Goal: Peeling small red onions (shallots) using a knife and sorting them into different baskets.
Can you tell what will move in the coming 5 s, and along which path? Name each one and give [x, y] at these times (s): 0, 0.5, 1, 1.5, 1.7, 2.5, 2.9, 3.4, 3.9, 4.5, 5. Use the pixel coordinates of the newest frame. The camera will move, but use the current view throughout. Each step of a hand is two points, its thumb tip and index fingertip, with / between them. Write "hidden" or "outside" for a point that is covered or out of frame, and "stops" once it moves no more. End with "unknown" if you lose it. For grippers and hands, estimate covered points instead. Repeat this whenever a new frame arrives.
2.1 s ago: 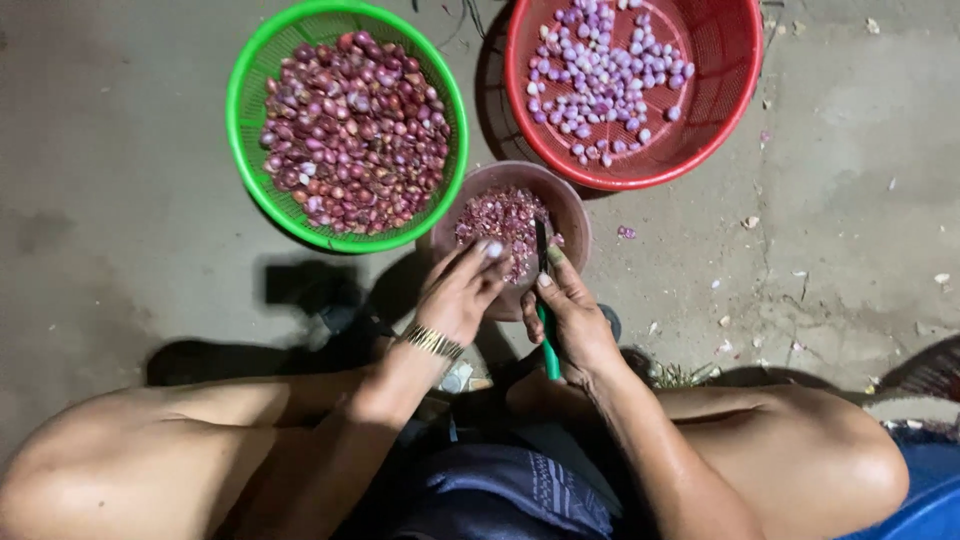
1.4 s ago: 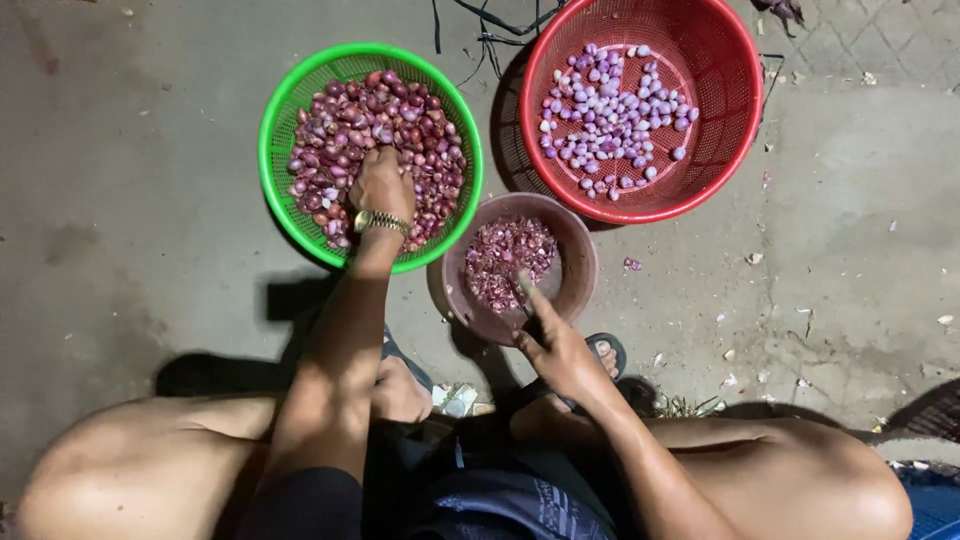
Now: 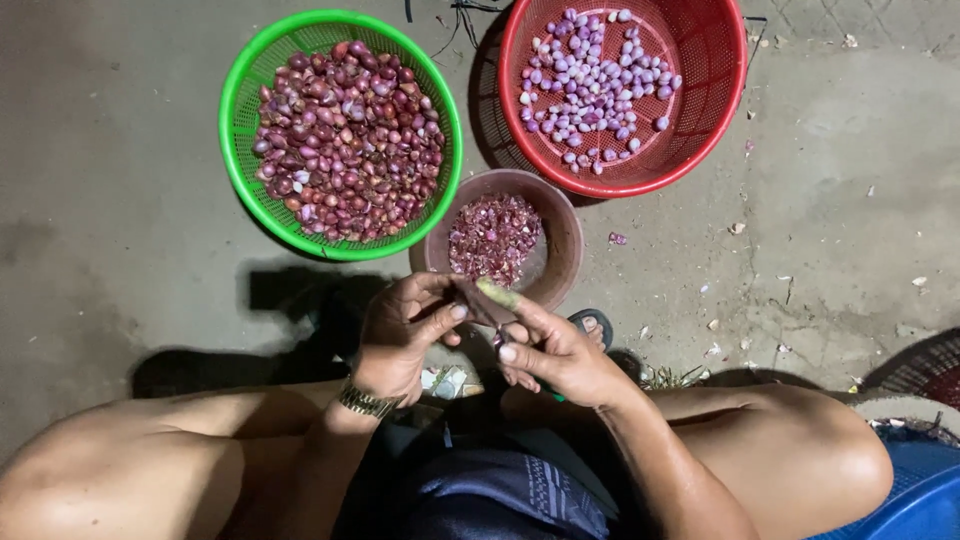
green-handled knife: [507, 336] [503, 336] [514, 344] [518, 334] [506, 338] [516, 334] [510, 339] [509, 339] [519, 331] stops
small purple shallot: [459, 299] [460, 302] [477, 310] [459, 283] [462, 293] [477, 298] stops
left hand: [463, 306]/[456, 282] [472, 313]/[454, 295] [487, 324]/[475, 303] [451, 293]/[451, 272] [462, 303]/[455, 286] [468, 304]/[473, 284] [468, 303]/[463, 288] [471, 306]/[461, 291] [473, 304]/[471, 285] stops
right hand: [506, 349]/[488, 286] [507, 355]/[483, 293] [507, 338]/[491, 294] [512, 337]/[500, 276] [503, 352]/[486, 290] [509, 328]/[496, 280] [504, 347]/[488, 289] [503, 351]/[486, 292] [509, 332]/[491, 273] [519, 326]/[501, 277] [518, 326]/[502, 284]

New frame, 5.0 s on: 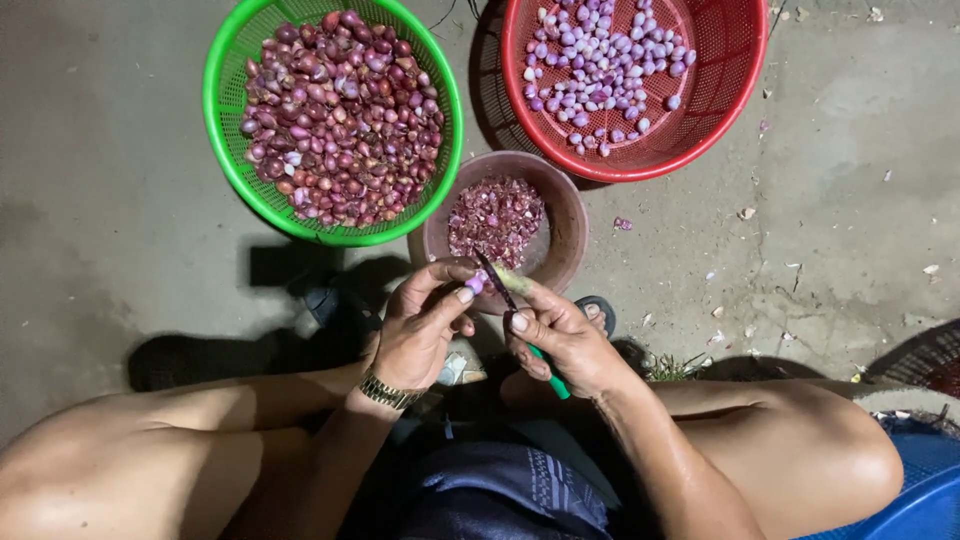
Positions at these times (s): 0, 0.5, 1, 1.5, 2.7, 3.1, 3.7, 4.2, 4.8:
green-handled knife: [519, 321] [536, 298] [543, 291] [556, 282] [526, 293] [522, 294] [530, 306] [505, 323] [517, 329]
small purple shallot: [475, 282] [501, 235] hidden hidden hidden hidden hidden hidden hidden
small purple shallot: hidden hidden hidden hidden [423, 196] [476, 314] [493, 308] [467, 292] [482, 297]
dark red unpeeled shallot: hidden hidden hidden hidden hidden hidden [464, 309] [439, 295] [451, 303]
left hand: [470, 290]/[473, 271] [493, 233]/[492, 218] [509, 240]/[476, 208] [397, 153]/[384, 143] [417, 192]/[415, 186] [483, 326]/[490, 306] [500, 321]/[499, 298] [475, 302]/[471, 282] [490, 314]/[479, 296]
right hand: [519, 318]/[503, 274] [533, 279]/[531, 242] [547, 269]/[535, 234] [522, 281]/[525, 283] [508, 299]/[508, 244] [492, 323]/[507, 249] [509, 314]/[526, 242] [510, 348]/[493, 282] [512, 331]/[495, 289]

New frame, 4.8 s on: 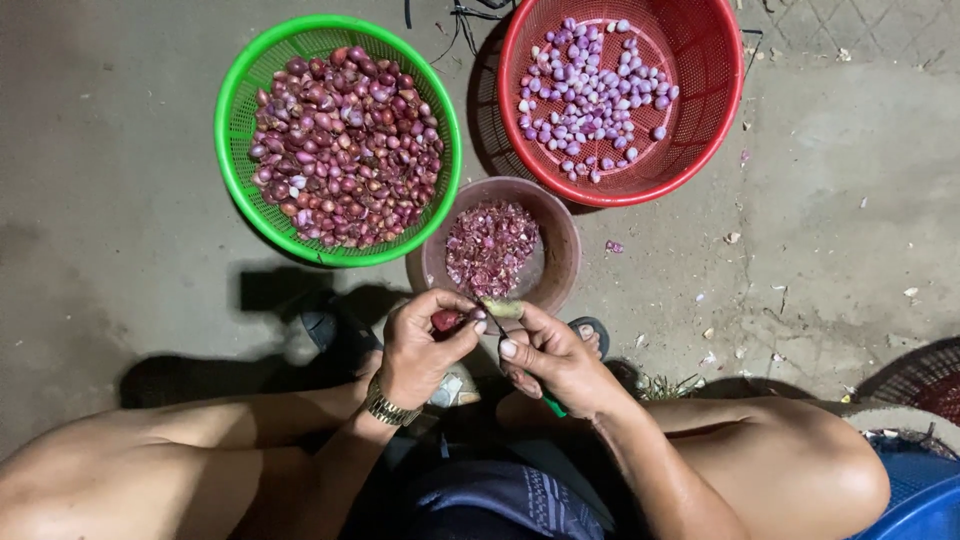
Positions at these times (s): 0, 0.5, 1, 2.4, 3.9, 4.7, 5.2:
small purple shallot: [475, 314] [465, 297] [476, 306] [479, 308] [477, 298] stops
left hand: [484, 330]/[473, 312] [461, 306]/[457, 296] [479, 314]/[469, 304] [483, 318]/[471, 309] [472, 306]/[473, 290] [474, 306]/[473, 289] [474, 305]/[464, 295]
right hand: [505, 347]/[488, 306] [504, 357]/[490, 296] [501, 349]/[488, 301] [505, 347]/[489, 298] [513, 334]/[501, 290] [512, 339]/[498, 284] [502, 349]/[484, 297]

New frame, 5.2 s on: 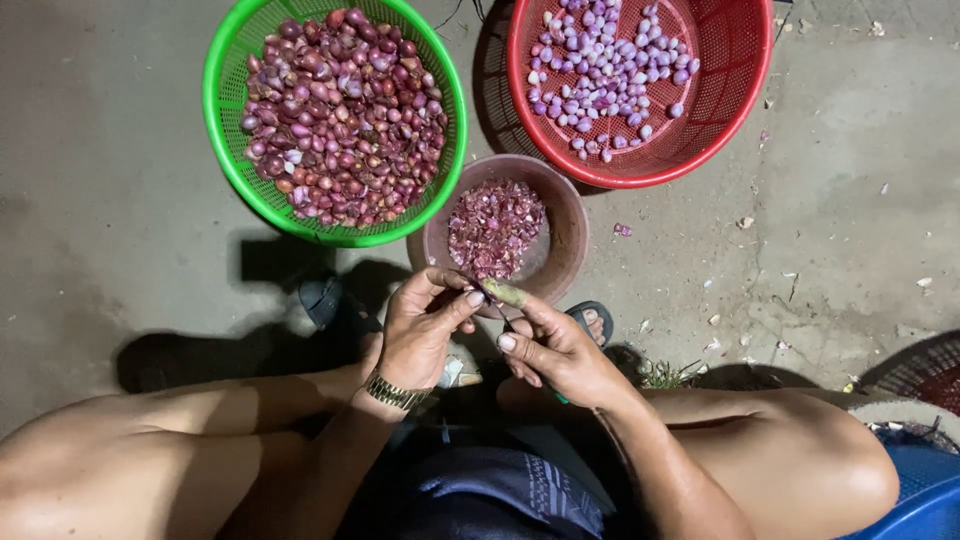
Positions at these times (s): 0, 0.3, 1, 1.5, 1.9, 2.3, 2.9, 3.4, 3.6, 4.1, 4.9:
green-handled knife: [513, 333] [518, 329] [514, 331] [516, 332] [529, 319] [516, 327] [526, 324] [517, 324] [530, 320] [528, 316] [508, 333]
left hand: [477, 296]/[466, 286] [477, 296]/[474, 281] [477, 302]/[476, 284] [478, 300]/[476, 287] [470, 291]/[475, 277] [472, 290]/[468, 281] [465, 286]/[464, 272] [475, 291]/[471, 278] [474, 283]/[475, 270] [559, 174]/[565, 157] [459, 294]/[451, 271]
right hand: [505, 342]/[488, 288] [512, 332]/[497, 282] [515, 344]/[491, 290] [511, 341]/[491, 288] [519, 317]/[507, 268] [507, 338]/[488, 281] [517, 326]/[503, 272] [508, 329]/[493, 278] [521, 314]/[510, 267] [521, 292]/[520, 253] [502, 333]/[486, 275]

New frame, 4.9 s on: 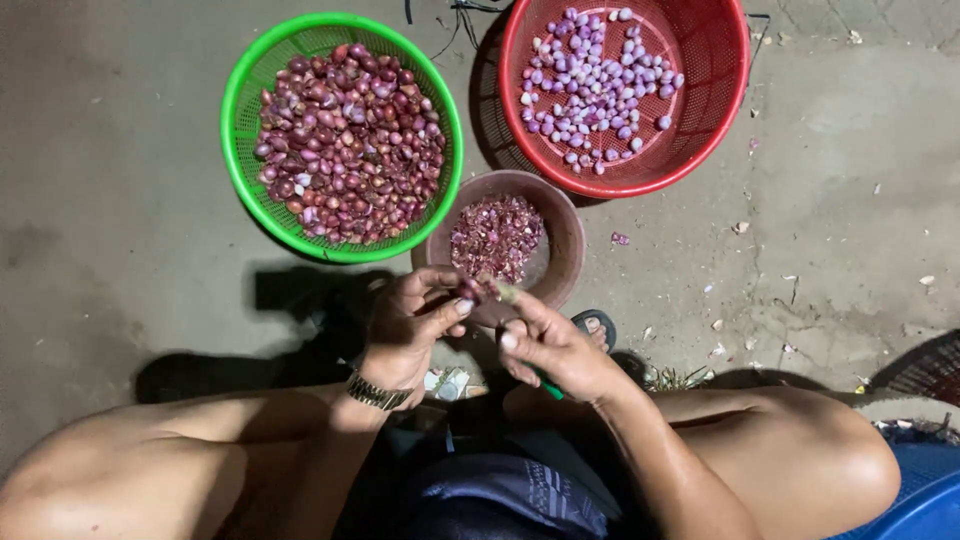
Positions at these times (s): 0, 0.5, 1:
left hand: [466, 302]/[458, 282] [477, 315]/[460, 292] [450, 288]/[457, 269]
right hand: [509, 337]/[491, 283] [503, 340]/[485, 288] [514, 311]/[502, 267]

